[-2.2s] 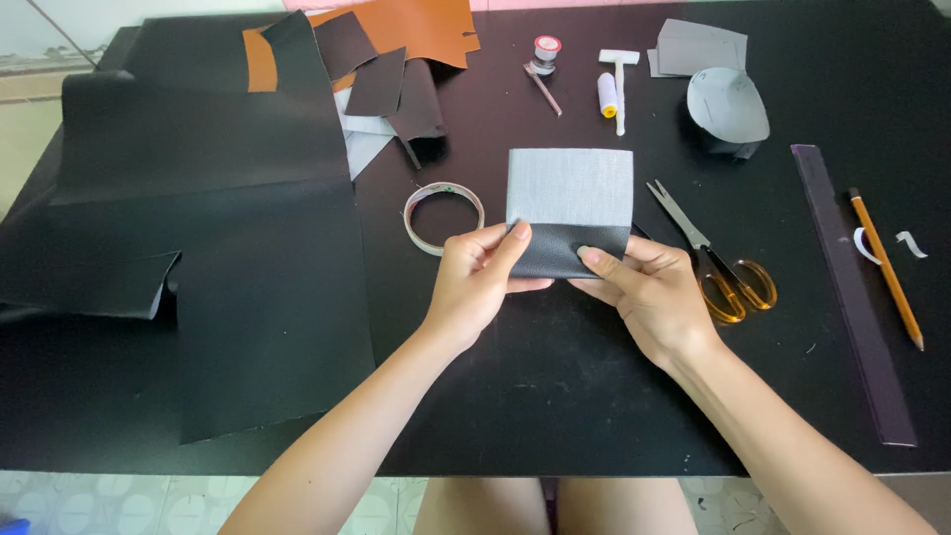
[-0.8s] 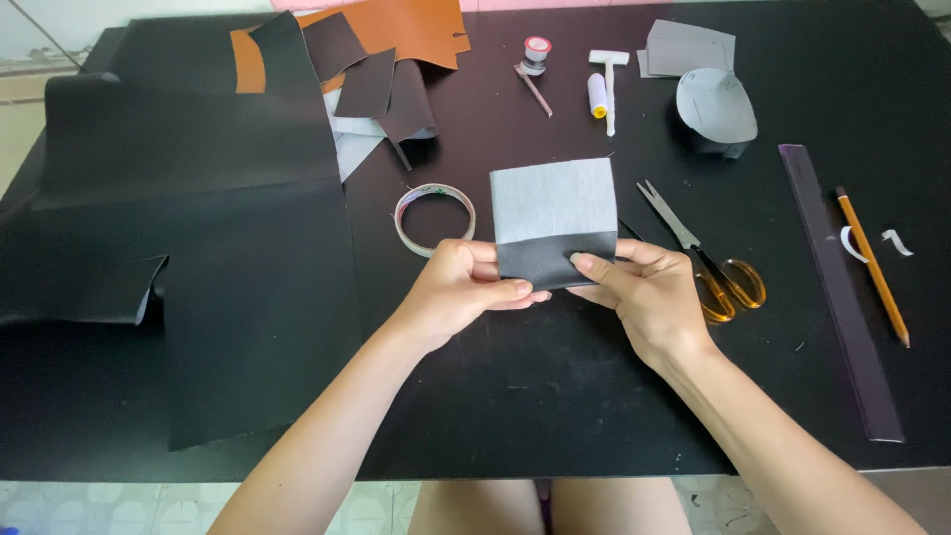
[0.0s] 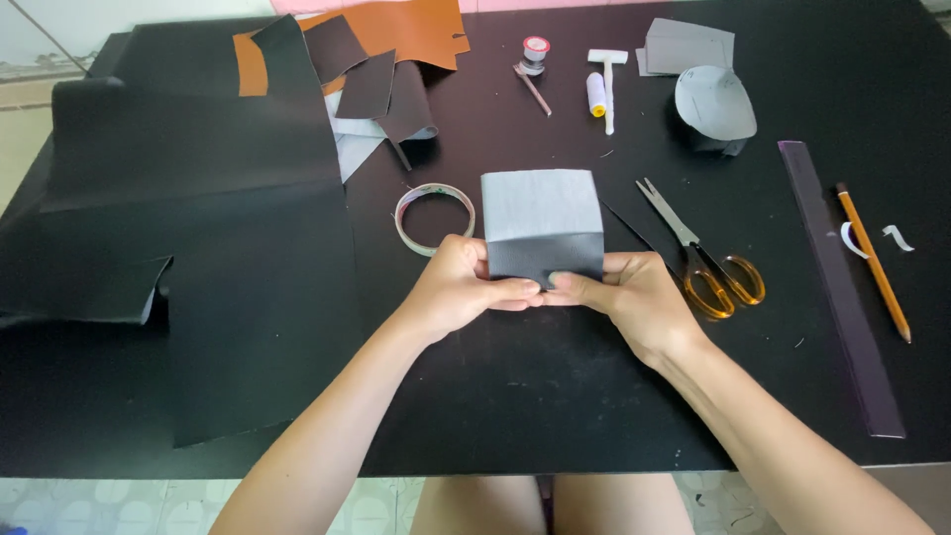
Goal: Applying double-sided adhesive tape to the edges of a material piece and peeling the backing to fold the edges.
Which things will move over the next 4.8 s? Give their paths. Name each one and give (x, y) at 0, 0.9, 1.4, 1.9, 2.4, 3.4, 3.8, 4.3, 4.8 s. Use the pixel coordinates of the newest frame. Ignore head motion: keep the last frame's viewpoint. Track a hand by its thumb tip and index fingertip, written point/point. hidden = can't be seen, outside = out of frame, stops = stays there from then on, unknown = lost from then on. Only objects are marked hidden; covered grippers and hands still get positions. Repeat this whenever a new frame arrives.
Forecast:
small black leather piece with grey backing: (542, 229) (559, 251) (535, 258) (533, 248) (534, 257) (538, 285) (543, 292) stops
left hand: (538, 291)/(536, 267) (530, 251)/(551, 284) (510, 247)/(499, 249) (526, 303)/(532, 258) (525, 312)/(530, 258) (515, 341)/(509, 292) (538, 311)/(537, 292) (542, 310)/(535, 318) (540, 329)/(530, 334)
right hand: (543, 278)/(544, 272) (576, 249)/(554, 261) (598, 258)/(580, 225) (501, 392)/(520, 284) (558, 378)/(565, 289) (589, 254)/(574, 253) (570, 274)/(545, 260) stops

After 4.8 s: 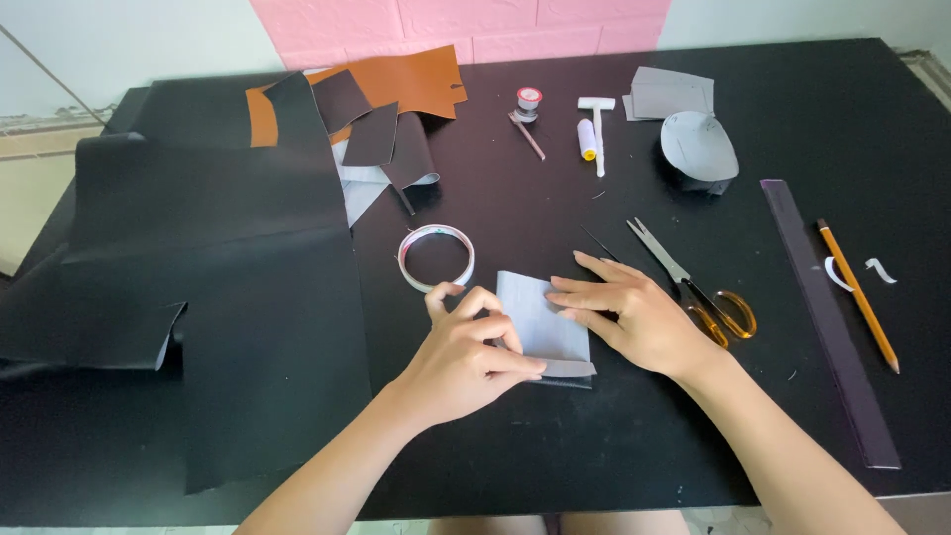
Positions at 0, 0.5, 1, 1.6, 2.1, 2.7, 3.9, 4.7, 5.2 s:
small black leather piece with grey backing: (544, 331) (546, 358) (542, 328) stops
left hand: (541, 367)/(533, 372) (540, 434)/(546, 424) (544, 370)/(542, 368) (536, 346)/(550, 300) (536, 346)/(544, 314) (535, 346)/(541, 313) (537, 337)/(541, 305) (544, 341)/(539, 304) (545, 341)/(538, 302)
right hand: (565, 311)/(551, 300) (568, 319)/(547, 297) (557, 343)/(548, 307) (596, 298)/(572, 280) (591, 293)/(575, 275) (596, 289)/(576, 281) (595, 289)/(575, 284) (524, 450)/(544, 375) (521, 448)/(543, 373)

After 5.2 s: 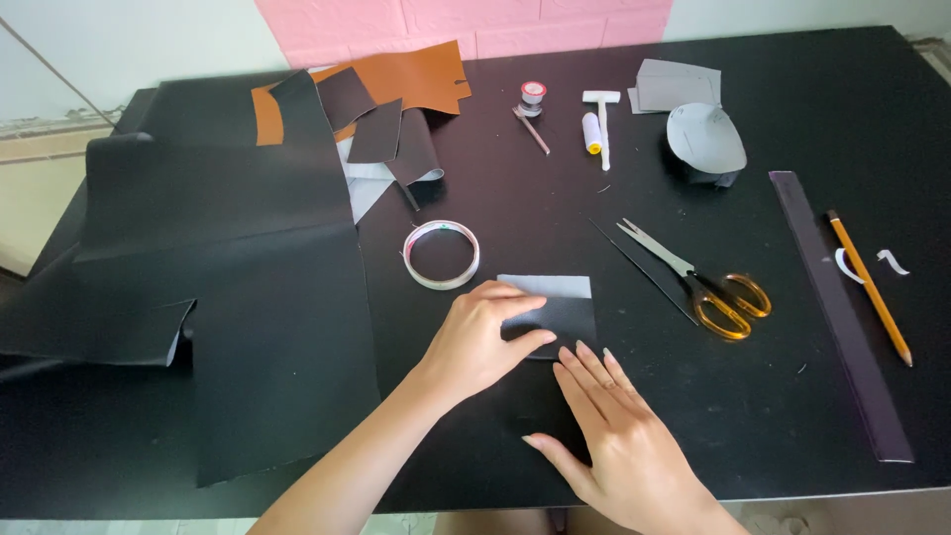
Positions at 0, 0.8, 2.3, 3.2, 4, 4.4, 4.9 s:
left hand: (551, 336)/(545, 297) (550, 335)/(546, 296) (483, 288)/(505, 275) (506, 289)/(490, 233) (507, 291)/(492, 241) (509, 293)/(493, 246) (485, 277)/(496, 264)
right hand: (529, 442)/(550, 367) (591, 344)/(586, 288) (478, 402)/(507, 311) (494, 432)/(492, 345) (494, 431)/(532, 336) (536, 404)/(571, 348) (508, 417)/(498, 342)

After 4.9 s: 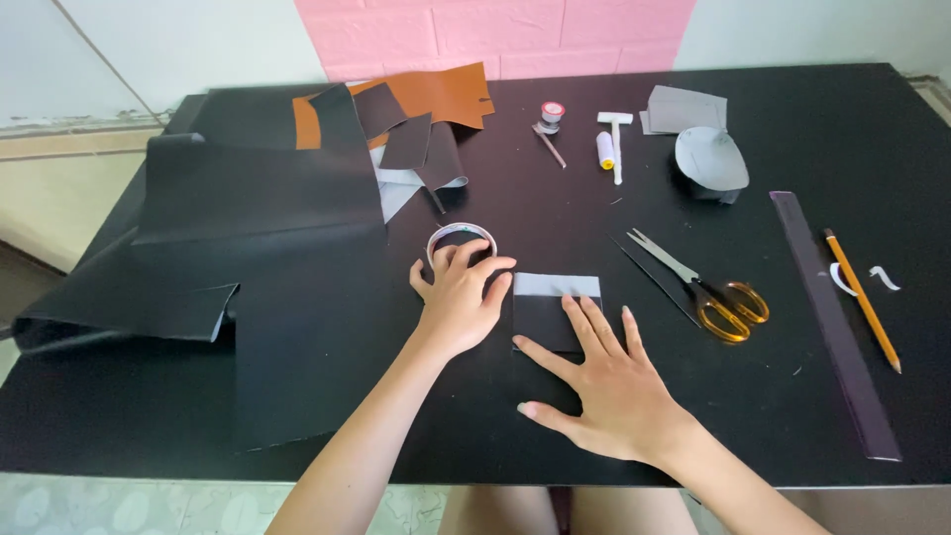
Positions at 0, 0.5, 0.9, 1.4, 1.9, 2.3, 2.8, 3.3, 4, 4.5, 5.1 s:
small black leather piece with grey backing: (557, 312) (539, 250) (521, 244) (536, 263) (557, 269) (550, 269) (541, 291) (557, 286) (579, 327) (595, 279) (584, 272)
left hand: (503, 277)/(513, 266) (533, 270)/(519, 251) (550, 287)/(535, 270) (545, 322)/(533, 313) (542, 323)/(527, 323) (549, 316)/(536, 300) (517, 265)/(495, 305) (527, 290)/(527, 261) (545, 310)/(537, 309) (522, 299)/(520, 300) (496, 270)/(500, 280)
right hand: (521, 404)/(513, 336) (605, 305)/(634, 261) (547, 279)/(549, 292) (543, 309)/(545, 317) (567, 302)/(563, 305) (564, 307)/(556, 308) (563, 278)/(553, 286) (583, 256)/(561, 269) (574, 281)/(565, 302) (642, 232)/(618, 249) (655, 222)/(622, 230)

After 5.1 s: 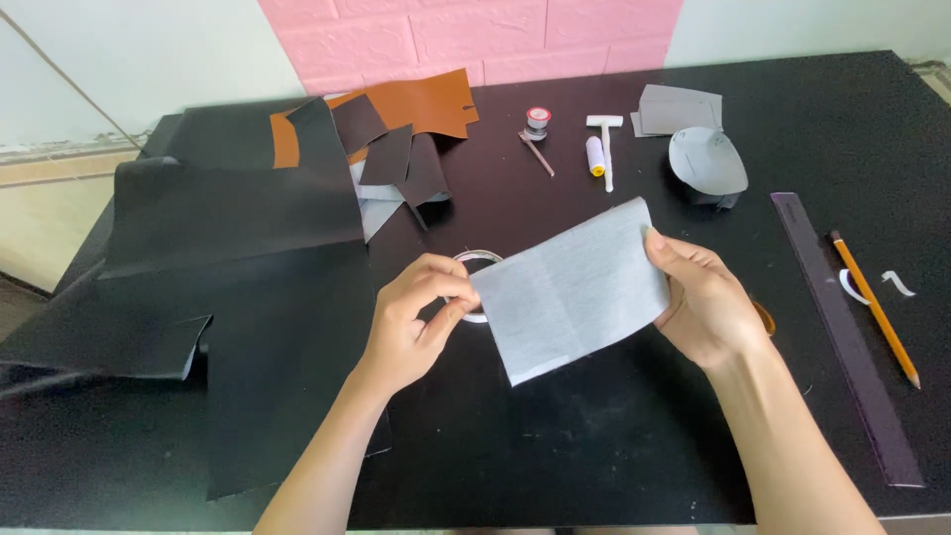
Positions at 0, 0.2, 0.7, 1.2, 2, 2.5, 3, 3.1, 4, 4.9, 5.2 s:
small black leather piece with grey backing: (571, 293) (561, 291) (537, 304) (550, 316) (558, 364) (561, 360) (564, 359) (565, 363) (553, 368) stops
left hand: (475, 295)/(480, 305) (466, 290)/(470, 296) (484, 277)/(497, 242) (520, 309)/(525, 273) (545, 335)/(540, 303) (545, 330)/(556, 304) (566, 403)/(569, 322) (562, 411)/(564, 327) (519, 371)/(545, 331) stops
right hand: (645, 236)/(610, 245) (634, 255)/(604, 254) (604, 282)/(574, 248) (576, 296)/(550, 259) (603, 286)/(597, 290) (599, 340)/(586, 333) (595, 331)/(584, 333) (597, 330)/(584, 334) (595, 348)/(587, 348) (598, 353)/(591, 354) (596, 356)/(590, 350)

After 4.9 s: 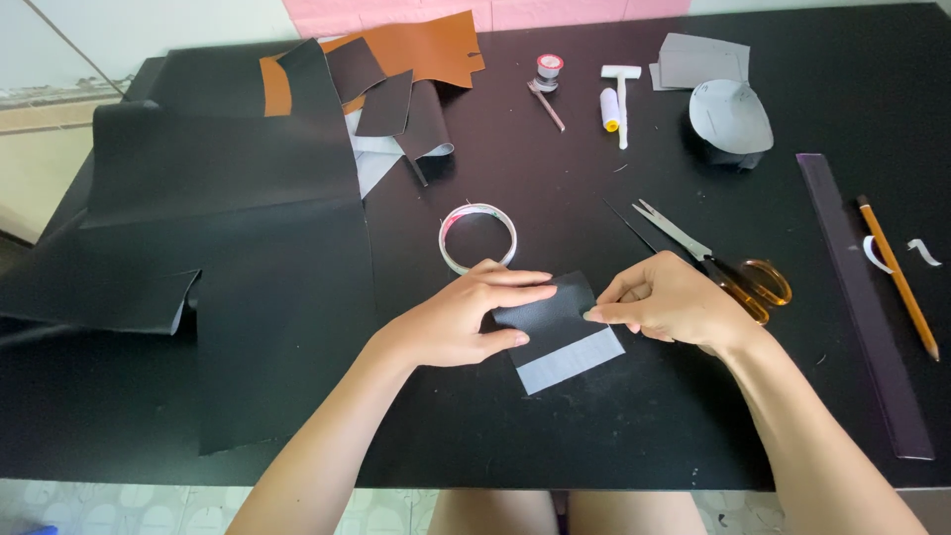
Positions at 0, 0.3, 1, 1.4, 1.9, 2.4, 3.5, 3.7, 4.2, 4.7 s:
left hand: (523, 335)/(551, 294) (522, 335)/(550, 293) (527, 341)/(552, 292) (528, 343)/(551, 293) (530, 344)/(551, 294) (528, 342)/(544, 304) (587, 382)/(581, 304) (578, 384)/(553, 288) (551, 395)/(542, 315) (549, 408)/(565, 352)
right hand: (605, 317)/(597, 318) (602, 320)/(596, 314) (598, 318)/(596, 316) (599, 316)/(598, 311) (595, 290)/(576, 269) (515, 395)/(539, 286) (531, 420)/(532, 294) (526, 416)/(540, 291) (565, 382)/(550, 291) (626, 412)/(582, 344)

